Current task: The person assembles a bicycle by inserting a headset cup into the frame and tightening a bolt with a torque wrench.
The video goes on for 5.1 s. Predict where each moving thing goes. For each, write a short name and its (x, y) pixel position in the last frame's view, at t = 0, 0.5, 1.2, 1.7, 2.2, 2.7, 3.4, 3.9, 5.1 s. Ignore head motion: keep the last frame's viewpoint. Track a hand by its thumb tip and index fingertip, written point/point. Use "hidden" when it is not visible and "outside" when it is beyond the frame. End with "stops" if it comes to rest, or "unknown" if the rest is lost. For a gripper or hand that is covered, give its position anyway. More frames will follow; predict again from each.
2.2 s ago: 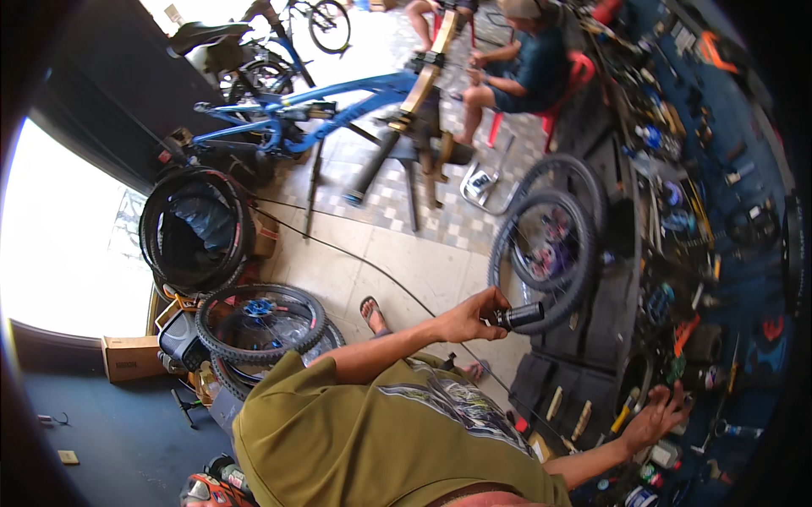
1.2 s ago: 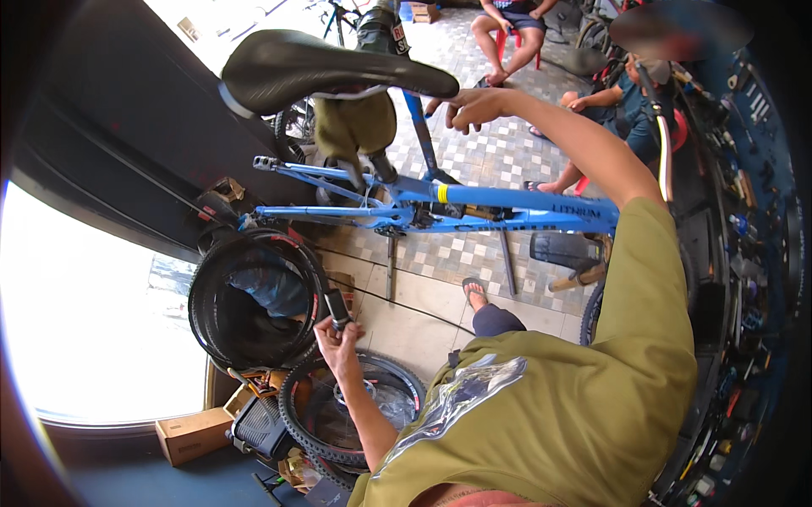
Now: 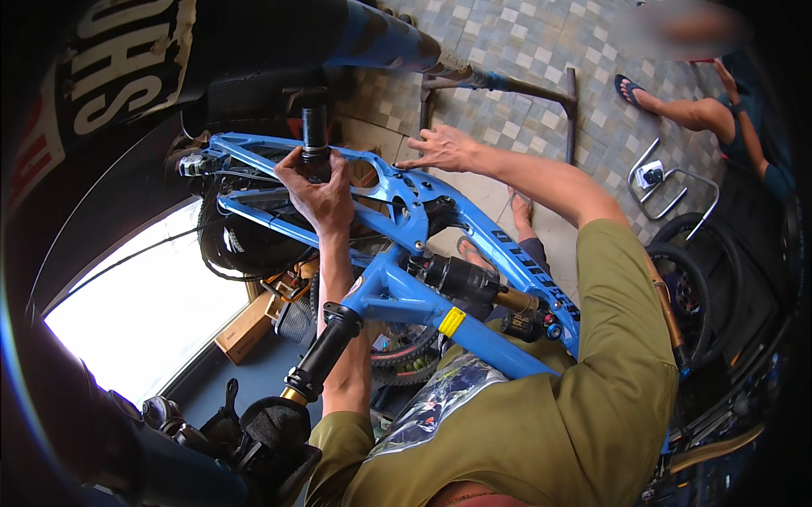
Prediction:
black cylindrical bearing cup with sleeve: (315, 137) (316, 138) (316, 137) (317, 136) (316, 135) (316, 135) (317, 136) (318, 137) (359, 117)
left hand: (337, 152)/(302, 150) (338, 152)/(304, 150) (339, 152)/(305, 150) (339, 151)/(304, 150) (338, 152)/(304, 149) (338, 151)/(304, 150) (338, 152)/(306, 150) (339, 152)/(305, 150) (368, 152)/(347, 135)
right hand: (426, 153)/(396, 168) (426, 157)/(397, 157) (423, 163)/(402, 166) (408, 166)/(397, 167) (432, 163)/(405, 156) (421, 165)/(400, 165) (413, 169)/(395, 167) (426, 165)/(403, 168) (375, 127)/(360, 117)

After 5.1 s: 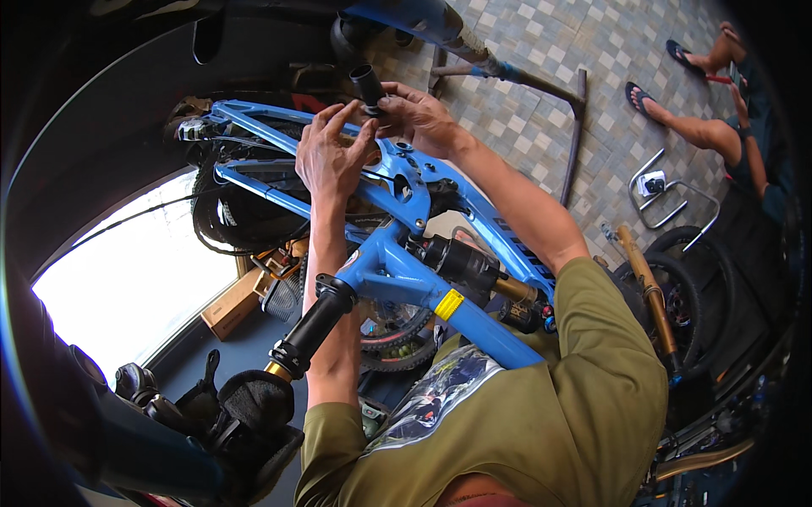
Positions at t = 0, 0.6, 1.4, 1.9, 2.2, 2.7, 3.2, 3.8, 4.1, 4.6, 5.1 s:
black cylindrical bearing cup with sleeve: (369, 90) (414, 128) (406, 134) (406, 140) (407, 139) (406, 140) (404, 143) (403, 145) (406, 137) (416, 146) hidden
left hand: (376, 126)/(355, 107) (382, 130)/(366, 120) (378, 127)/(366, 122) (376, 126)/(365, 122) (376, 124)/(365, 120) (375, 124)/(366, 119) (372, 126)/(364, 123) (372, 126)/(364, 123) (374, 123)/(365, 121) (373, 126)/(364, 124) (381, 110)/(371, 107)
right hand: (385, 101)/(370, 91) (418, 134)/(410, 113) (409, 142)/(398, 129) (396, 143)/(414, 139) (385, 134)/(414, 131) (392, 142)/(417, 139) (393, 147)/(419, 141) (386, 141)/(412, 141) (401, 149)/(397, 139) (386, 142)/(412, 147) (436, 162)/(448, 127)

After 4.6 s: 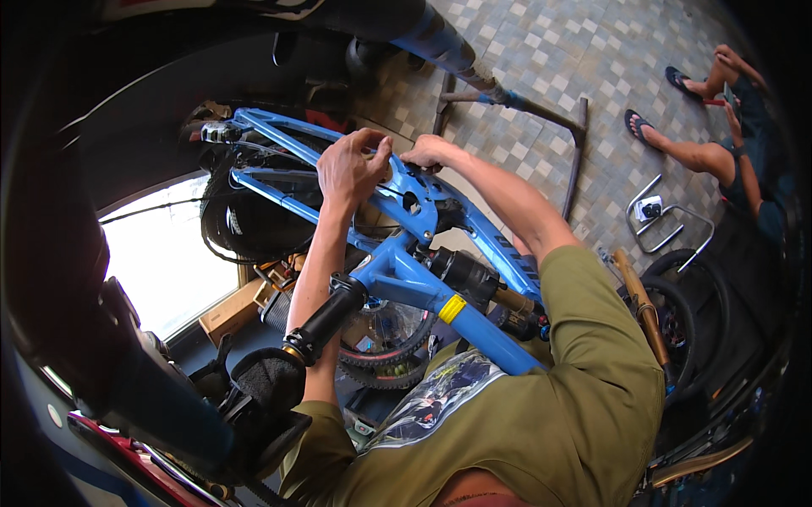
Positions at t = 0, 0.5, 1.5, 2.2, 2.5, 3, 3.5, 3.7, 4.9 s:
blue-handled torque wrench with socket: hidden hidden hidden (524, 506) outside outside (522, 495) (488, 505) (443, 450)
left hand: (389, 141)/(380, 139) (397, 127)/(387, 124) (543, 350)/(553, 343) (529, 404)/(545, 391) (541, 404)/(551, 392) (546, 421)/(555, 412) outside outside outside
right hand: (397, 160)/(421, 166) (447, 175)/(459, 144) (542, 504)/(545, 500) (519, 504)/outside (521, 503)/outside outside (495, 496)/(503, 495) (481, 480)/(491, 480) (488, 397)/(499, 403)

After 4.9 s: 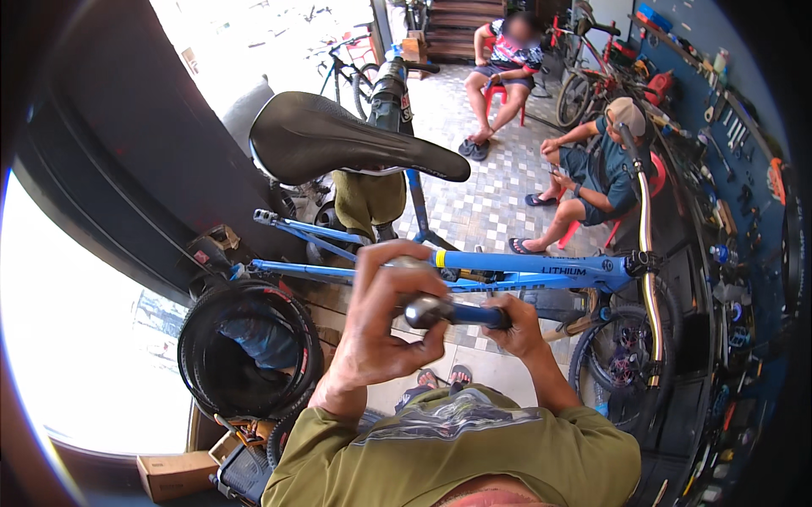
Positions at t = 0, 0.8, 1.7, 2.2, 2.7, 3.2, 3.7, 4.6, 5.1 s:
blue-handled torque wrench with socket: (467, 313) (473, 305) (471, 310) (465, 312) (521, 260) (509, 215) (421, 228) (414, 272) (408, 285)
left hand: (436, 322)/(436, 285) (445, 272)/(447, 249) (422, 285)/(434, 262) (428, 279)/(431, 260) (429, 300)/(439, 252) (360, 258)/(366, 252) (341, 231)/(340, 227) (380, 264)/(376, 260) (381, 271)/(375, 271)
right hand: (481, 329)/(486, 307) (488, 353)/(500, 338) (506, 349)/(511, 333) (495, 355)/(503, 335) (525, 322)/(531, 311) (502, 228)/(504, 224) (456, 238)/(449, 233) (444, 286)/(436, 280) (435, 301)/(427, 290)

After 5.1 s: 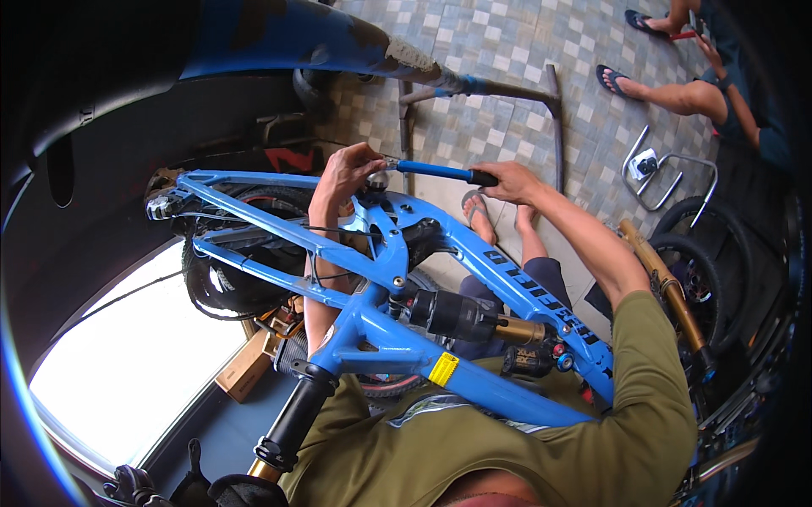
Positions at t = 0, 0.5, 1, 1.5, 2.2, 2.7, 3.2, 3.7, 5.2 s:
blue-handled torque wrench with socket: (440, 171) (437, 164) (439, 181) (442, 173) (440, 161) (444, 168) (436, 192) (440, 164) (435, 168)
left hand: (388, 160)/(379, 157) (386, 166)/(377, 162) (378, 142)/(379, 157) (375, 140)/(382, 153) (379, 134)/(383, 150) (375, 139)/(379, 155) (379, 134)/(386, 152) stops
right hand: (486, 190)/(473, 166) (474, 175)/(468, 162) (484, 207)/(485, 189) (485, 197)/(485, 181) (480, 176)/(476, 165) (487, 191)/(484, 177) (485, 237)/(490, 211) (488, 182)/(486, 173) (485, 182)/(481, 175)

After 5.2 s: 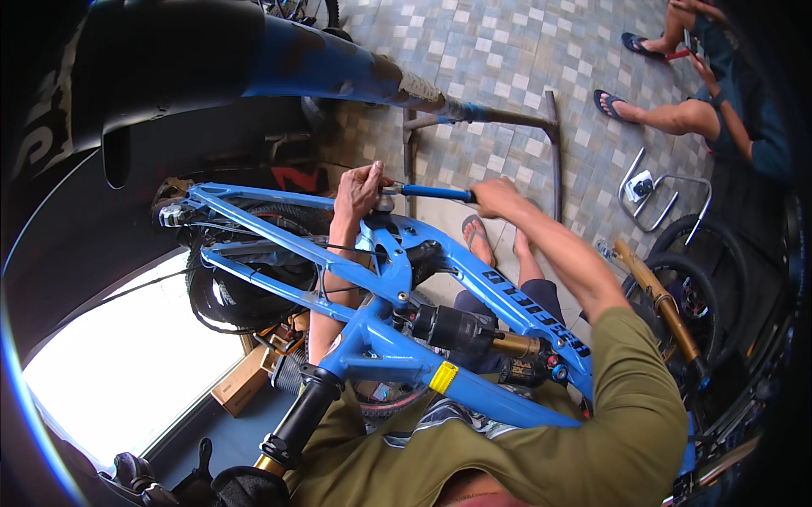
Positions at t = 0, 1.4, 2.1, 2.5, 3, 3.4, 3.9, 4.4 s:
blue-handled torque wrench with socket: (438, 193) (442, 189) (444, 194) (444, 194) (442, 210) (435, 187) (437, 211) (442, 195)
right hand: (485, 206)/(482, 199) (482, 206)/(478, 196) (485, 214)/(486, 207) (485, 211)/(482, 198) (489, 241)/(492, 224) (466, 200)/(465, 188) (479, 243)/(487, 224) (480, 213)/(480, 199)

